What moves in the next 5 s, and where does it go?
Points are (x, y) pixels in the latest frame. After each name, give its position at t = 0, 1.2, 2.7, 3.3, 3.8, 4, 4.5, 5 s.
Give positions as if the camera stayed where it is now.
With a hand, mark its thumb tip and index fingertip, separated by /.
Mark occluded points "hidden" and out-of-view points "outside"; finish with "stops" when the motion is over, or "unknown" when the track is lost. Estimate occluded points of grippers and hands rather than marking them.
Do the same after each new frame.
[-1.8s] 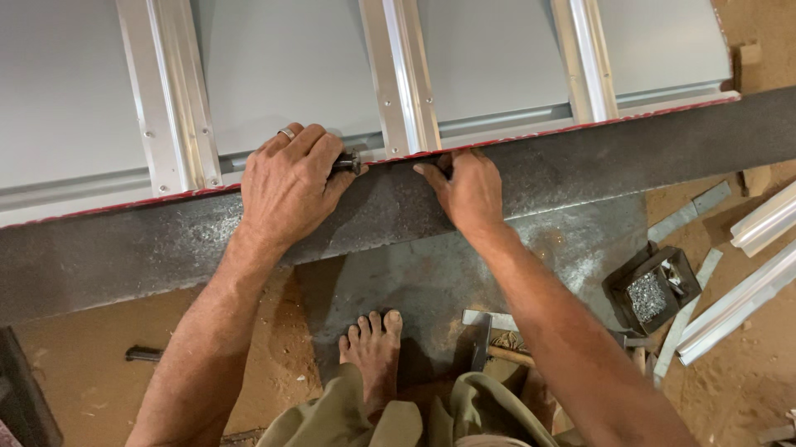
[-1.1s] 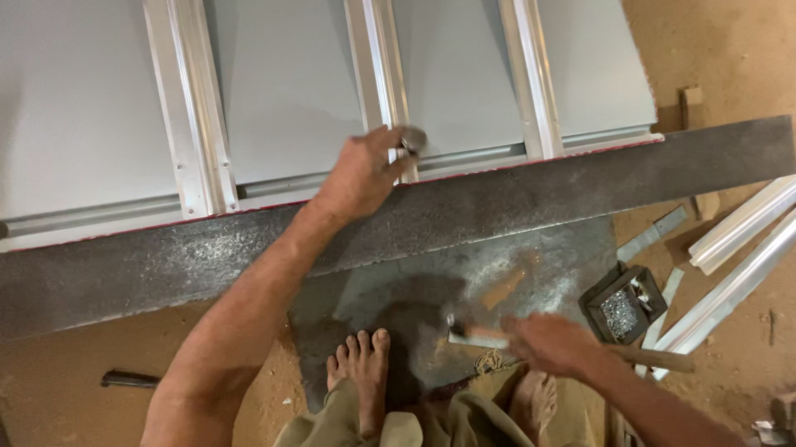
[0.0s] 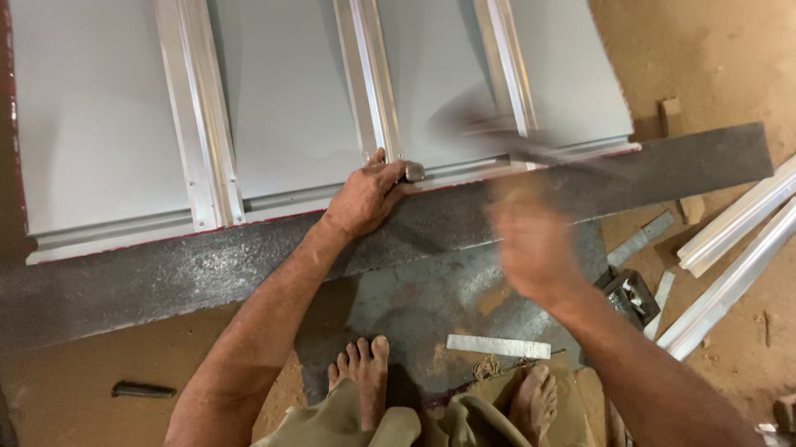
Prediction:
ribbed grey sheet-metal panel: (330, 106) (348, 100) (314, 132) (315, 124) (291, 109) stops
wooden-handled hammer: (512, 174) (456, 308) (486, 359) (486, 359) (495, 313) (566, 202) (485, 192) (477, 191)
short steel punch: (408, 173) (425, 167) (353, 197) (356, 203) (417, 162) (416, 163) (421, 181) (423, 175)
left hand: (408, 185)/(408, 167) (434, 176)/(423, 170) (365, 202)/(345, 194) (364, 208)/(347, 197) (423, 173)/(414, 160) (424, 178)/(409, 162) stops
right hand: (518, 202)/(522, 220) (475, 333)/(488, 346) (419, 193)/(425, 185) (464, 276)/(471, 275) (510, 333)/(523, 330) (566, 254)/(567, 249) (503, 223)/(520, 231) (508, 220)/(513, 222)

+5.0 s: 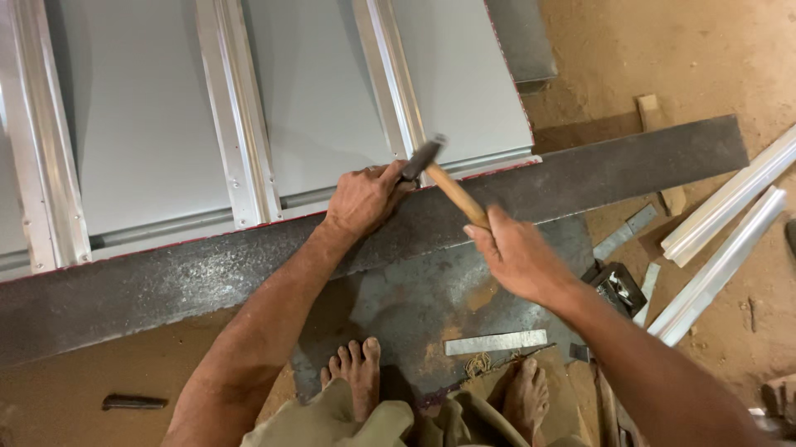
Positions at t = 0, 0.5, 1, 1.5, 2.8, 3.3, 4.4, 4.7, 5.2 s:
ribbed grey sheet-metal panel: (255, 112) (255, 112) (292, 119) (311, 125) (281, 97) stops
wooden-handled hammer: (453, 191) (500, 174) (489, 384) (489, 384) (489, 359) (561, 167) (521, 160) (707, 130) (498, 156)
short steel punch: (407, 178) (409, 173) (364, 200) (354, 198) (418, 141) (437, 169) (439, 163) (435, 160) (433, 159)
left hand: (411, 184)/(398, 165) (409, 184)/(396, 170) (375, 195)/(358, 191) (367, 201)/(348, 197) (429, 154)/(425, 144) (438, 182)/(431, 164) (441, 179)/(431, 162) (439, 175)/(433, 159) (436, 173)/(434, 156)
right hand: (487, 218)/(494, 220) (518, 233)/(519, 229) (494, 334)/(488, 333) (448, 241)/(446, 240) (501, 369)/(506, 363) (543, 212)/(545, 207) (536, 188)/(546, 211) (618, 177)/(585, 194) (513, 201)/(525, 216)

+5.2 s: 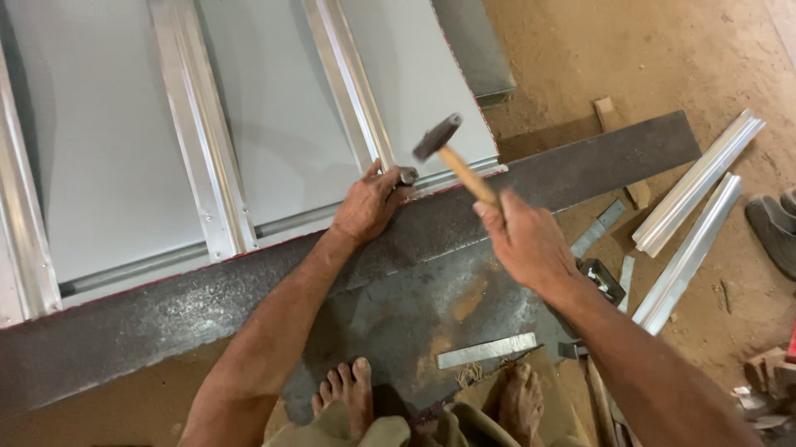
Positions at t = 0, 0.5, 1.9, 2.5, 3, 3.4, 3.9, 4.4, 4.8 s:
ribbed grey sheet-metal panel: (230, 130) (230, 130) (210, 149) (271, 133) (361, 240) (403, 210) (370, 207) (394, 234) (400, 245)
wooden-handled hammer: (464, 171) (470, 169) hidden (477, 356) stops
short steel punch: (404, 178) (399, 174) (184, 284) (274, 308) (265, 400) (305, 358) hidden hidden hidden
left hand: (408, 191)/(405, 175) (399, 181)/(394, 169) (199, 275)/(179, 264) (235, 289)/(237, 290) (275, 416)/(266, 391) (334, 371)/(300, 357) (377, 298)/(401, 272) (377, 317)/(401, 295) (379, 320)/(400, 296)
right hand: (482, 213)/(496, 226) (483, 201)/(502, 221) (444, 293)/(460, 279) (507, 207)/(523, 196) (614, 310)/(623, 299) (582, 294)/(577, 287) (580, 293)/(574, 290) (592, 306)/(595, 307) (546, 325)/(548, 319)

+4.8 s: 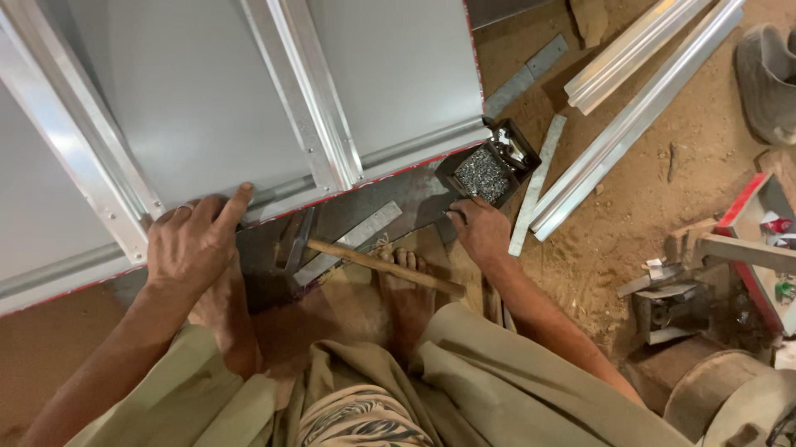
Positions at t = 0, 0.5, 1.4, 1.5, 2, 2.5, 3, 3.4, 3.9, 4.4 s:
ribbed grey sheet-metal panel: (199, 118) (189, 124) outside (113, 14) (104, 113) (111, 129) (89, 101) stops
wooden-handled hammer: (354, 257) (354, 257) (354, 257) (354, 257) (342, 251) (379, 115) (332, 61) outside outside outside
short steel punch: hidden hidden outside outside (80, 138) (137, 132) (175, 128) (286, 10) outside outside
left hand: (222, 216)/(243, 187) (225, 214)/(247, 186) (34, 193)/(25, 75) (50, 191)/(56, 104) (203, 239)/(232, 207) (207, 234)/(232, 204) (213, 126)/(208, 149) (304, 26)/(300, 1) outside (289, 6)/outside
right hand: (452, 213)/(455, 207) (444, 215)/(448, 209) (324, 49)/(332, 43) (332, 63)/(343, 54) (387, 268)/(383, 249) (432, 167)/(432, 148) (396, 109)/(404, 93) (459, 78)/(460, 81) (456, 84)/(448, 81) (466, 69)/(453, 69)

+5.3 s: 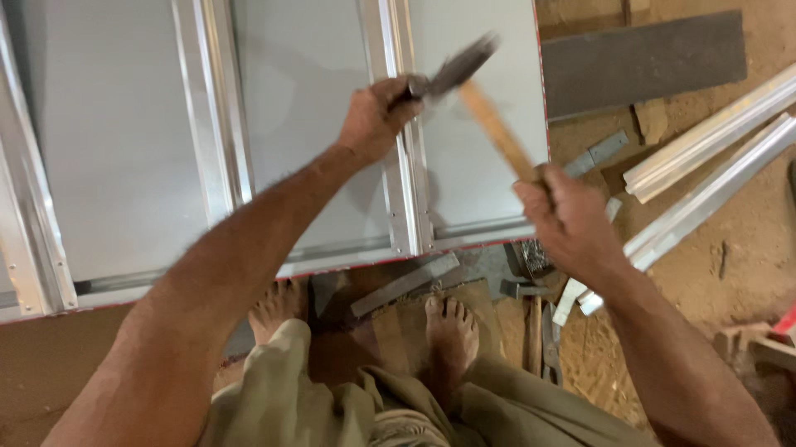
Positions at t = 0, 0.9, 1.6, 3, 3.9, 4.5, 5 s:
ribbed grey sheet-metal panel: (255, 137) (242, 123) (255, 87) (245, 140) (224, 137) stops
wooden-handled hammer: (488, 118) (434, 332) (419, 342) (428, 154) (488, 108) (426, 143) (409, 195)
short steel punch: (409, 92) hidden (205, 228) hidden (375, 107) (378, 120) (352, 76)
left hand: (417, 104)/(418, 86) (307, 266)/(320, 229) (193, 250)/(253, 178) (293, 269)/(315, 238) (377, 121)/(368, 109) (386, 129)/(369, 117) (359, 80)/(357, 85)
right hand: (535, 187)/(542, 201) (476, 325)/(466, 318) (428, 190)/(434, 204) (465, 192)/(474, 186) (491, 185)/(497, 183) (478, 200)/(483, 215) (451, 237)/(464, 241)

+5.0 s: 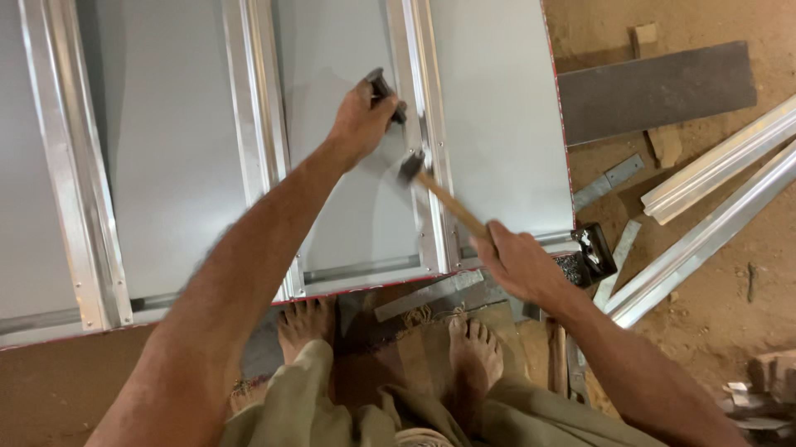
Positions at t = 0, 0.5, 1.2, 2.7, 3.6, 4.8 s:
ribbed grey sheet-metal panel: (274, 143) (263, 161) (283, 167) (218, 190) (218, 190) (235, 177)
wooden-handled hammer: (444, 199) (419, 341) (419, 341) (407, 232) (461, 97) (427, 340)
short steel punch: (386, 96) (261, 195) hidden (292, 214) (328, 146) hidden
left hand: (393, 99)/(390, 104) (290, 201)/(270, 167) (302, 267)/(320, 254) (298, 187)/(300, 196) (338, 155)/(334, 144) (289, 300)/(282, 294)
right hand: (478, 246)/(490, 251) (520, 339)/(510, 332) (405, 333)/(409, 328) (445, 269)/(450, 252) (447, 179)/(450, 177) (455, 336)/(446, 327)

